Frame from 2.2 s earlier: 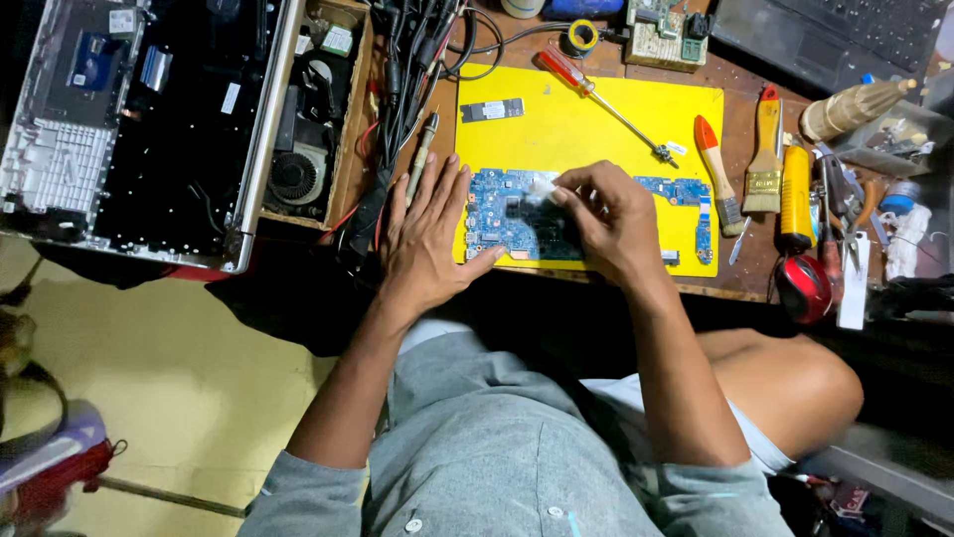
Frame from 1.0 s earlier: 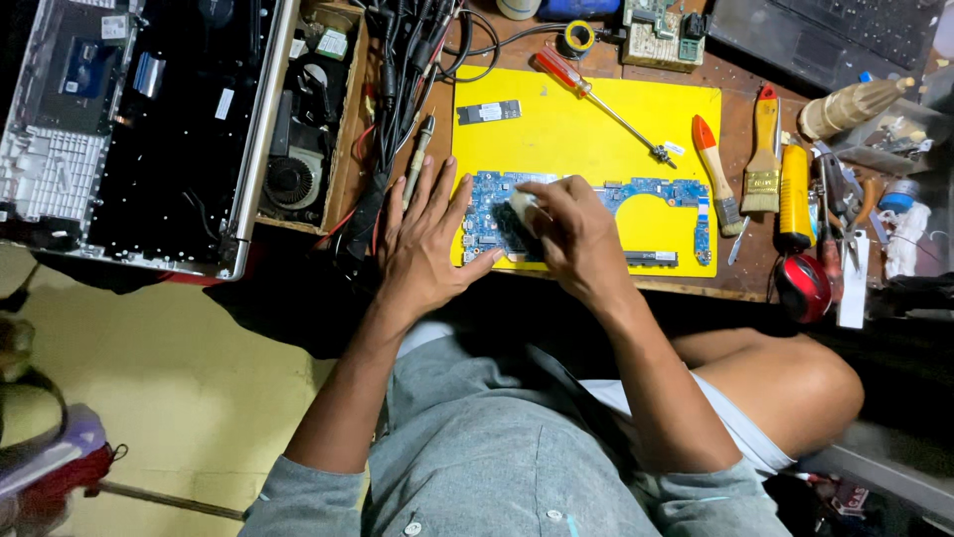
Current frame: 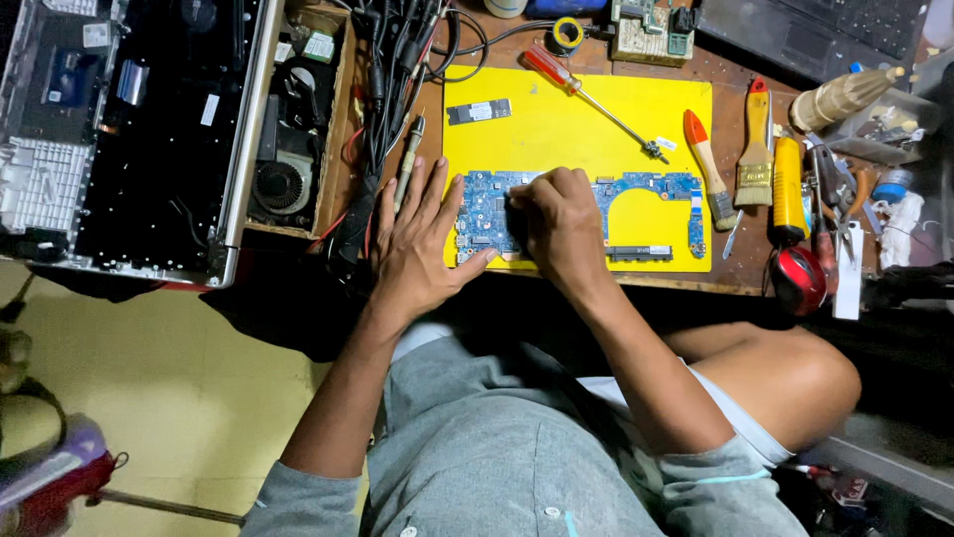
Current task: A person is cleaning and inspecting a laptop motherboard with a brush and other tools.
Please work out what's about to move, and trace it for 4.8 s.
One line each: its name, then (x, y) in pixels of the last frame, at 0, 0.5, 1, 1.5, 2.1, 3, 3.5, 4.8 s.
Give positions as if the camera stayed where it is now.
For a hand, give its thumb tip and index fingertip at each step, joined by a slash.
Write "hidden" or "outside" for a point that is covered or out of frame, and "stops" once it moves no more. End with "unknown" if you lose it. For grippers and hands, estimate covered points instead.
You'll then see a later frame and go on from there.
white tissue wad: (514, 195) (518, 183) (526, 230) (516, 242) (546, 239) (539, 214) (536, 225) (527, 239)
right hand: (525, 197)/(517, 201) (526, 188)/(522, 192) (528, 233)/(530, 230) (533, 252)/(525, 258) (565, 245)/(557, 248) (547, 224)/(545, 225) (548, 234)/(542, 240) (535, 244)/(528, 232)

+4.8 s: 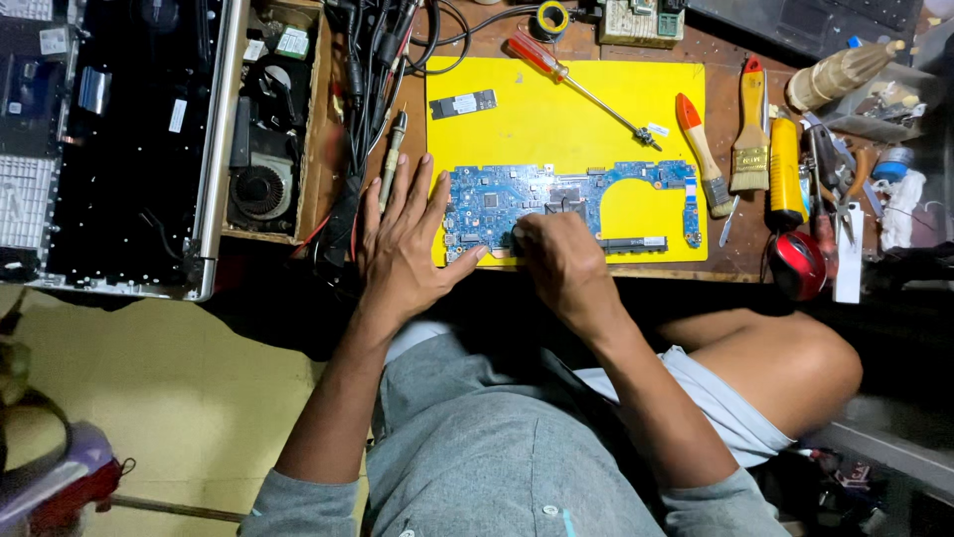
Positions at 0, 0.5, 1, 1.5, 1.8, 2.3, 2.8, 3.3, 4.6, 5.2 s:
white tissue wad: (517, 234) (546, 207) (528, 215) (527, 213) (530, 210) (535, 204) (547, 185) hidden hidden (573, 191)
right hand: (526, 239)/(518, 227) (559, 209)/(547, 202) (542, 224)/(532, 212) (533, 222)/(527, 218) (510, 225)/(505, 220) (552, 208)/(547, 202) (549, 186)/(554, 182) (545, 183)/(542, 184) (478, 187)/(480, 188) (580, 193)/(582, 192)

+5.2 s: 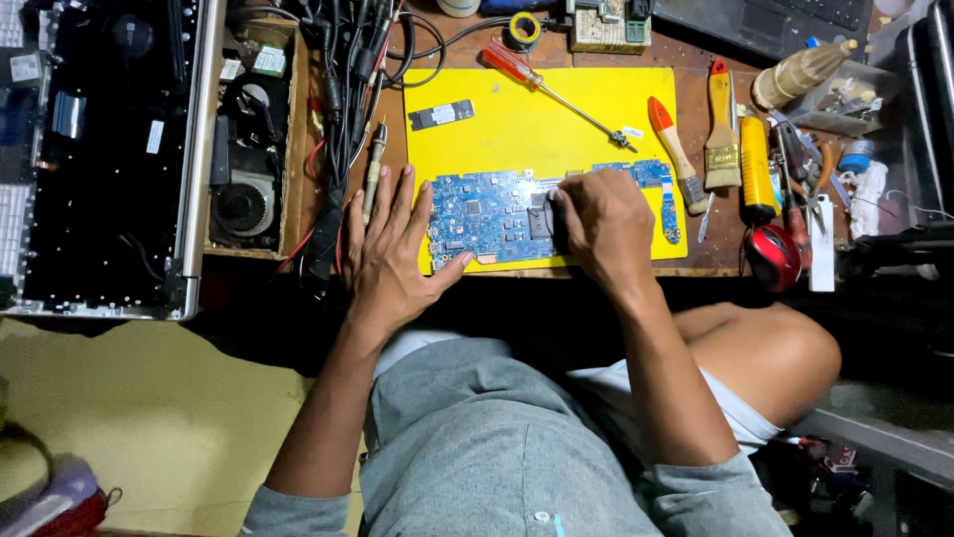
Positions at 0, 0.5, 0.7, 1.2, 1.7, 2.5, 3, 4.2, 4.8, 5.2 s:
white tissue wad: (555, 194) (544, 227) (529, 239) (544, 232) (529, 246) (588, 178) (597, 169) (674, 163) (638, 161) (639, 166)
right hand: (561, 196)/(564, 195) (545, 229)/(551, 222) (534, 240)/(534, 233) (556, 231)/(552, 231) (536, 247)/(537, 243) (598, 179)/(598, 180) (601, 172)/(606, 174) (666, 170)/(674, 171) (640, 166)/(640, 166) (644, 171)/(644, 174)

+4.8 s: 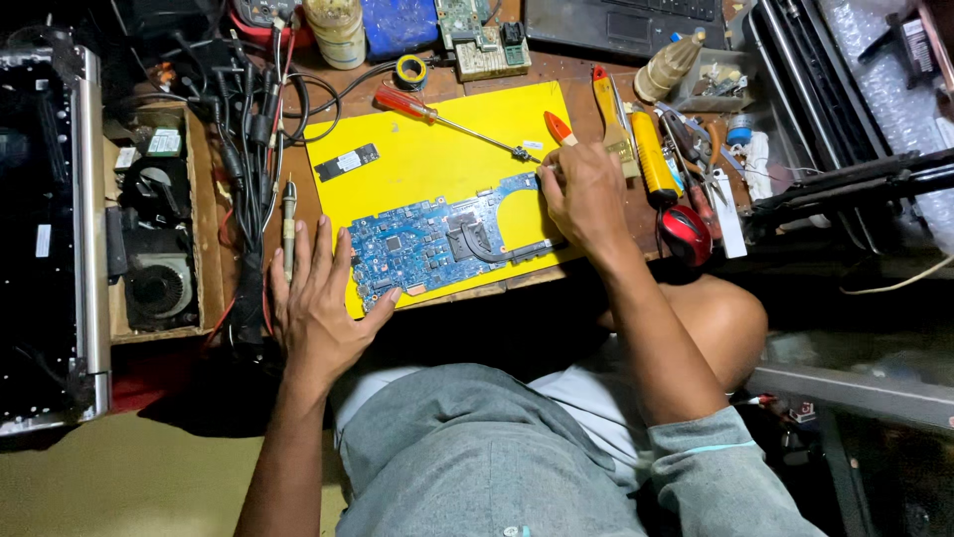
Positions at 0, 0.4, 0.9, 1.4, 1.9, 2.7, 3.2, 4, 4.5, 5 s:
white tissue wad: (543, 169) (544, 173) (538, 178) (497, 189) (499, 182) (499, 194) (480, 213) (475, 209) (423, 242) hidden
right hand: (545, 173)/(546, 173) (549, 177)/(551, 179) (543, 183)/(548, 186) (505, 191)/(506, 192) (506, 192)/(509, 190) (509, 203)/(507, 202) (489, 217)/(489, 220) (481, 214)/(485, 215) (424, 281)/(413, 250) (374, 208)/(391, 146)

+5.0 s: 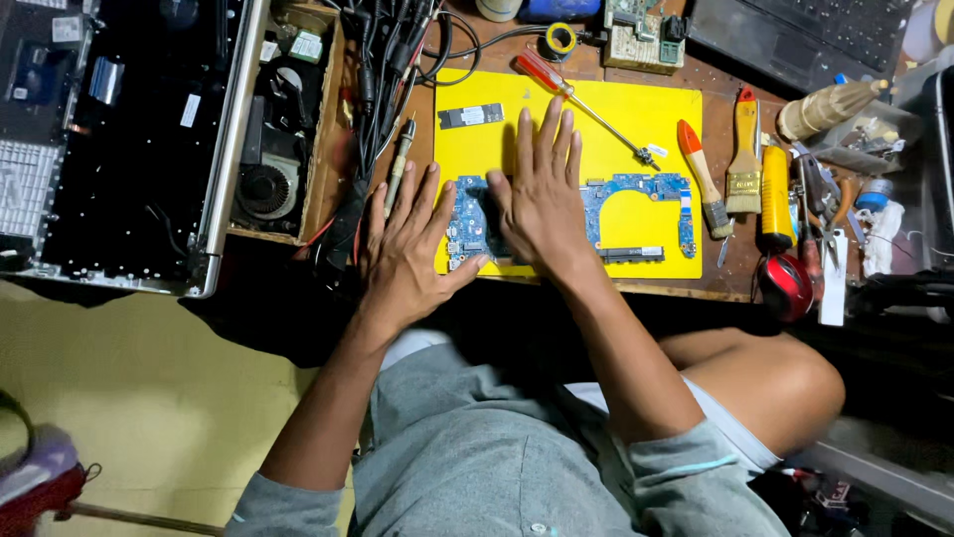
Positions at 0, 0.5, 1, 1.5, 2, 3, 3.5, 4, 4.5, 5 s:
left hand: (486, 258)/(454, 186) (484, 259)/(454, 179) (487, 258)/(455, 182) (487, 258)/(455, 183) (485, 257)/(456, 184) (484, 261)/(452, 186) (481, 259)/(445, 215) (482, 263)/(442, 224) (482, 267)/(449, 181) (482, 272)/(456, 181)
right hand: (491, 171)/(524, 113) (499, 232)/(535, 166) (492, 141)/(535, 82) (493, 149)/(536, 90) (508, 158)/(553, 107) (482, 248)/(495, 192) (439, 143)/(474, 80) (436, 162)/(477, 96) (431, 174)/(471, 106) (428, 196)/(463, 130)

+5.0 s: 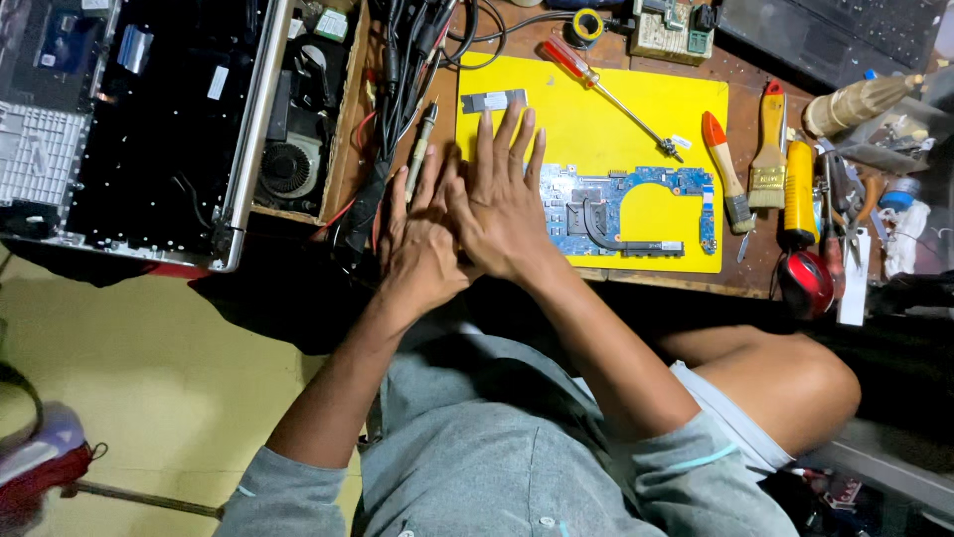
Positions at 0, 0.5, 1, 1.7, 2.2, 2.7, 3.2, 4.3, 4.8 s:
white tissue wad: hidden hidden hidden (561, 187) (600, 182) (602, 109) stops
wide yellow paintbrush with red tip: (769, 148) (769, 148) (769, 148) (769, 148) (769, 148) (769, 148) (769, 148) (581, 142) (652, 128)
left hand: (499, 259)/(478, 165) (504, 254)/(447, 155) (499, 251)/(471, 161) (510, 245)/(472, 171) (521, 142)/(523, 111) (492, 120)/(491, 91) (494, 121)/(497, 94) (488, 245)/(466, 190) (492, 243)/(466, 187)
right hand: (450, 180)/(487, 114) (436, 146)/(480, 85) (450, 145)/(480, 79) (572, 195)/(573, 190) (618, 190)/(620, 187) (570, 208)/(567, 171) (713, 196)/(717, 188) (532, 158)/(535, 168) (603, 139)/(623, 150)

